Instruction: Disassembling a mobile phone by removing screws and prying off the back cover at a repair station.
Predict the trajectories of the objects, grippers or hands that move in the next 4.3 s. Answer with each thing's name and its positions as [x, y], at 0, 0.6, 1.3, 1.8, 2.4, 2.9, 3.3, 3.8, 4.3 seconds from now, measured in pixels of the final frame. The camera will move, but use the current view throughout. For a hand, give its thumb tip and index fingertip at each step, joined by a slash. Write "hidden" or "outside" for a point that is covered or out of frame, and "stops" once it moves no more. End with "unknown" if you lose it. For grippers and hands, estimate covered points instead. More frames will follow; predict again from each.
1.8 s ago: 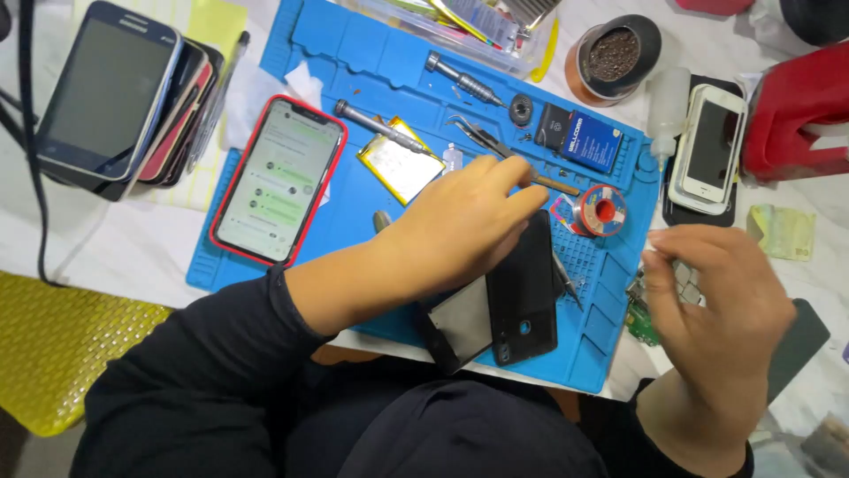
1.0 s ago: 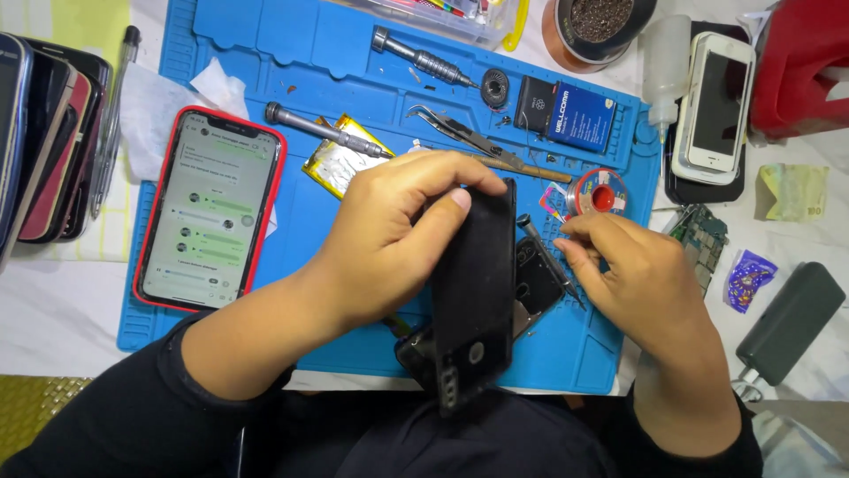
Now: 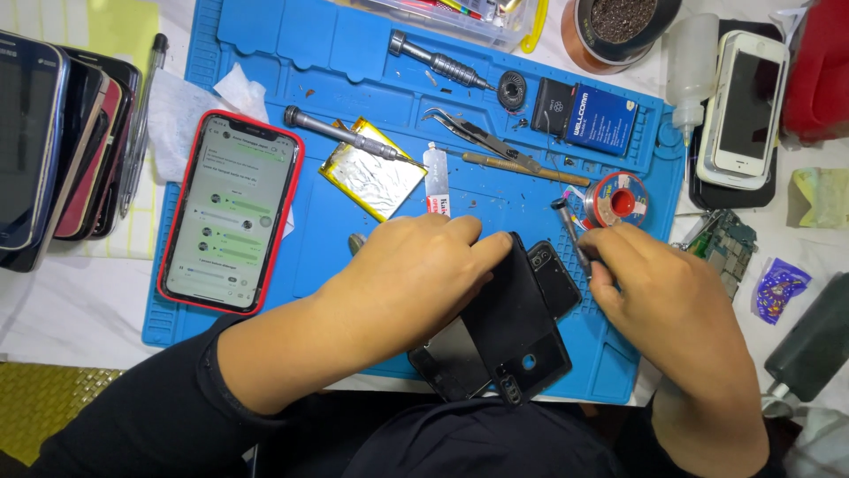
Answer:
black phone back cover: [511, 319] [519, 316] [519, 316] [525, 313] [525, 305] [518, 292] [522, 297] [529, 306] [530, 310]
slim silver screwdriver with black cap: [574, 239] [641, 235] [662, 232] [700, 220] [679, 262] [687, 242] [626, 251] [607, 297] [613, 307]
left hand: [482, 267]/[482, 255] [480, 262]/[479, 244] [475, 262]/[469, 249] [486, 322]/[487, 248] [511, 264]/[523, 236] [505, 226]/[525, 221] [506, 228]/[527, 223] [517, 250]/[539, 234] [518, 256]/[537, 236]
right hand: [609, 264]/[590, 251] [612, 251]/[616, 241] [640, 241]/[657, 223] [664, 228]/[660, 220] [630, 254]/[631, 249] [727, 321]/[644, 214] [607, 257]/[617, 248] [565, 269]/[565, 212] [568, 271]/[553, 220]

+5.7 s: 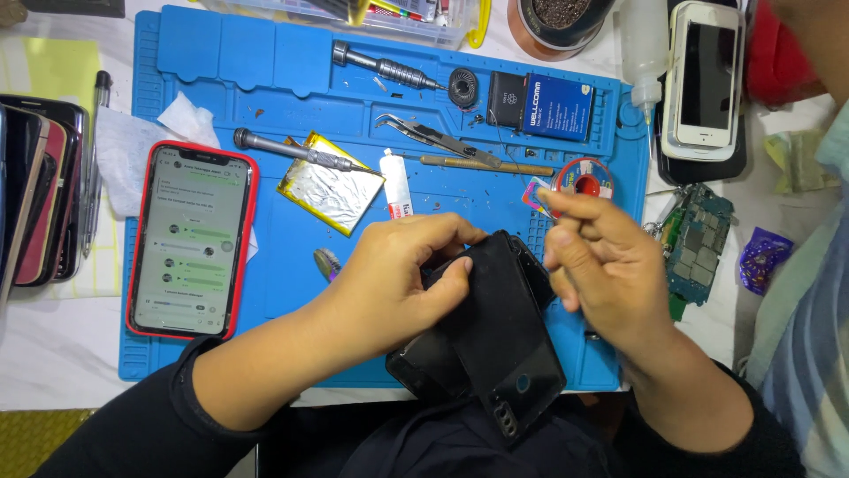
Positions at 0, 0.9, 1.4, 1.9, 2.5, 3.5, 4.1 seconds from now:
black phone back cover: [500, 332] [477, 337] [466, 354] [467, 364] [456, 355] [451, 353] [450, 377]
slim silver screwdriver with black cap: [573, 279] [566, 293] [561, 297] [564, 302] [569, 296] [558, 300] [546, 309]
left hand: [463, 266]/[484, 251] [462, 260]/[488, 253] [455, 258]/[480, 266] [458, 256]/[480, 268] [461, 254]/[466, 262] [466, 267]/[469, 276] [469, 279]/[470, 286]
right hand: [556, 237]/[544, 196] [528, 272]/[503, 239] [523, 276]/[501, 249] [531, 284]/[521, 248] [543, 281]/[521, 229] [527, 286]/[500, 263] [514, 281]/[497, 251]

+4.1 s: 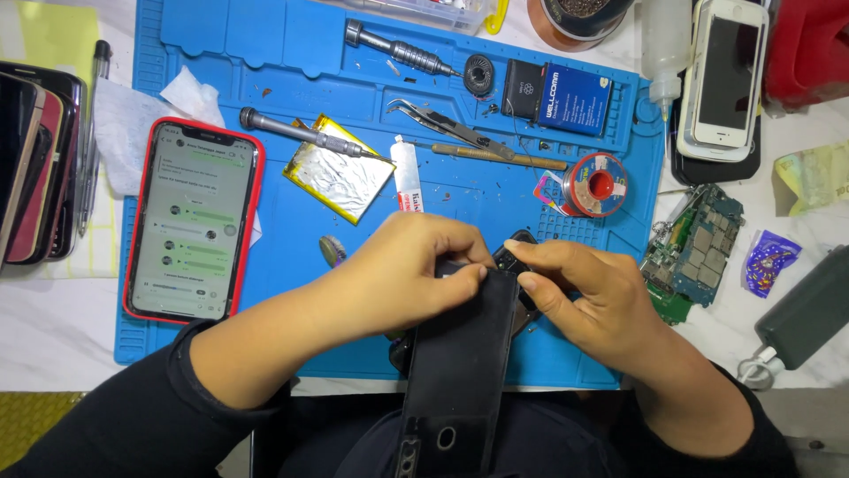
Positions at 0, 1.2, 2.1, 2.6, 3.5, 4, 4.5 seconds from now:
black phone back cover: [458, 372] [489, 287] stops
slim silver screwdriver with black cap: [557, 305] [572, 255] stops
left hand: [481, 272]/[480, 280] [266, 264]/[268, 224] [40, 344]/[105, 298] [49, 302]/[101, 259] [146, 194]/[205, 172] [146, 195]/[204, 164] [55, 250]/[107, 211]
right hand: [525, 276]/[509, 245] [549, 239]/[528, 205] [555, 235]/[541, 197] [556, 236]/[541, 193] stops

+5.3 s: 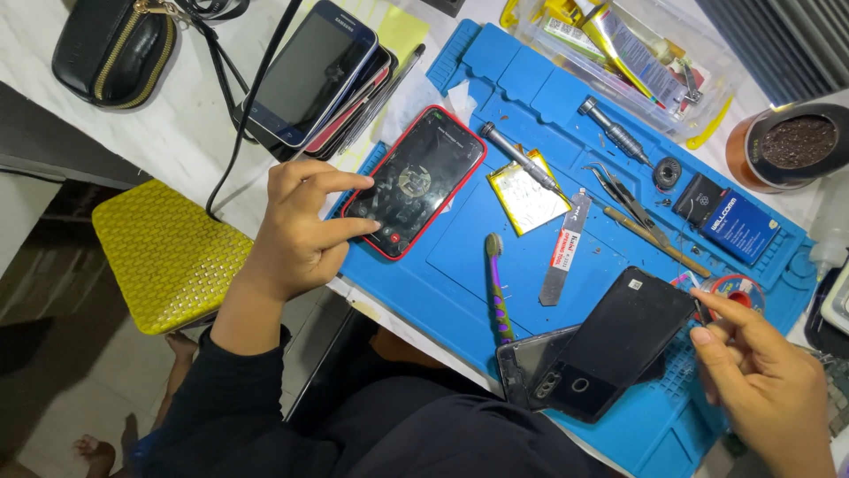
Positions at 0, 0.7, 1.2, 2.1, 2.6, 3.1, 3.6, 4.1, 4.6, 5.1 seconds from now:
black phone back cover: [612, 344] [650, 344] [628, 342] [627, 347] [620, 346] [624, 350] [626, 341] [605, 347] [635, 317] [623, 314]
slim silver screwdriver with black cap: [710, 343] [748, 362] [755, 356] [732, 368] [740, 369] [744, 380] [743, 377] [711, 356] [723, 381] [717, 373]
left hand: [331, 216]/[378, 228] [668, 347]/[673, 233] [649, 313]/[664, 324] [663, 327]/[683, 334] [654, 326]/[673, 333] [658, 340]/[687, 346] [653, 326]/[686, 333] [641, 333]/[680, 324] [525, 252]/[542, 201] [374, 218]/[355, 151]
right hand: [701, 333]/[694, 293] [744, 341]/[747, 306] [741, 336]/[740, 306] [711, 333]/[705, 307] [730, 337]/[712, 298] [722, 348]/[705, 318] [730, 340]/[715, 302] [707, 334]/[694, 312] [716, 328]/[717, 319] [701, 321]/[696, 303]

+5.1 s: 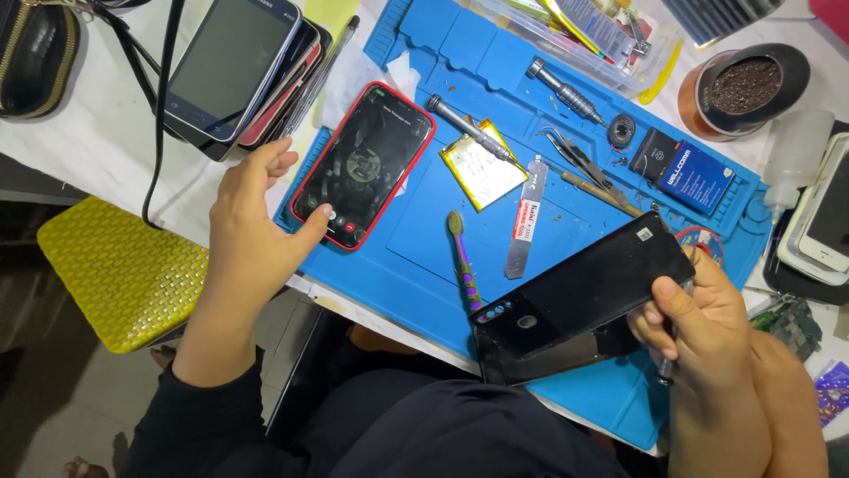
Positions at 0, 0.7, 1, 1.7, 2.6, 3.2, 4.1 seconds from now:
black phone back cover: [584, 284] [590, 285] [588, 283] [622, 328] [587, 306] [590, 283] [586, 302]
slim silver screwdriver with black cap: [675, 332] [680, 340] [678, 338] [699, 356] [698, 277] [669, 298] [641, 357]
left hand: [322, 213]/[290, 145] [317, 205]/[281, 142] [324, 212]/[282, 142] [660, 325]/[678, 254] [598, 232]/[654, 284] [612, 240]/[642, 247] [617, 257]/[615, 282]
right hand: [657, 283]/[652, 265] [669, 287]/[663, 266] [665, 285]/[654, 251] [688, 303]/[661, 267] [693, 266]/[728, 235] [648, 276]/[650, 245] [808, 377]/[782, 399]

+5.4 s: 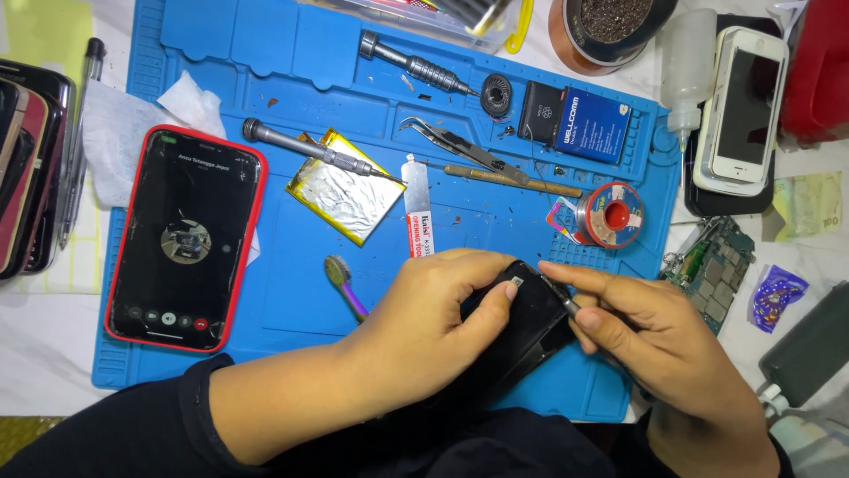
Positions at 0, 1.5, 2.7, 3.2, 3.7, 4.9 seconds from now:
black phone back cover: [497, 343] [492, 362] [488, 372] [482, 373] [476, 377] [472, 364]
slim silver screwdriver with black cap: [584, 323] [590, 338] [588, 333] [588, 343] [576, 329] [576, 332]
left hand: [512, 286]/[522, 300] [520, 295]/[493, 327] [517, 301]/[509, 329] [513, 295]/[490, 330] [512, 296]/[488, 326] [514, 290]/[487, 321]
right hand: [581, 312]/[548, 265] [565, 317]/[536, 284] [563, 319]/[539, 290] [565, 328]/[544, 272] [557, 318]/[535, 280] [553, 317]/[536, 286]

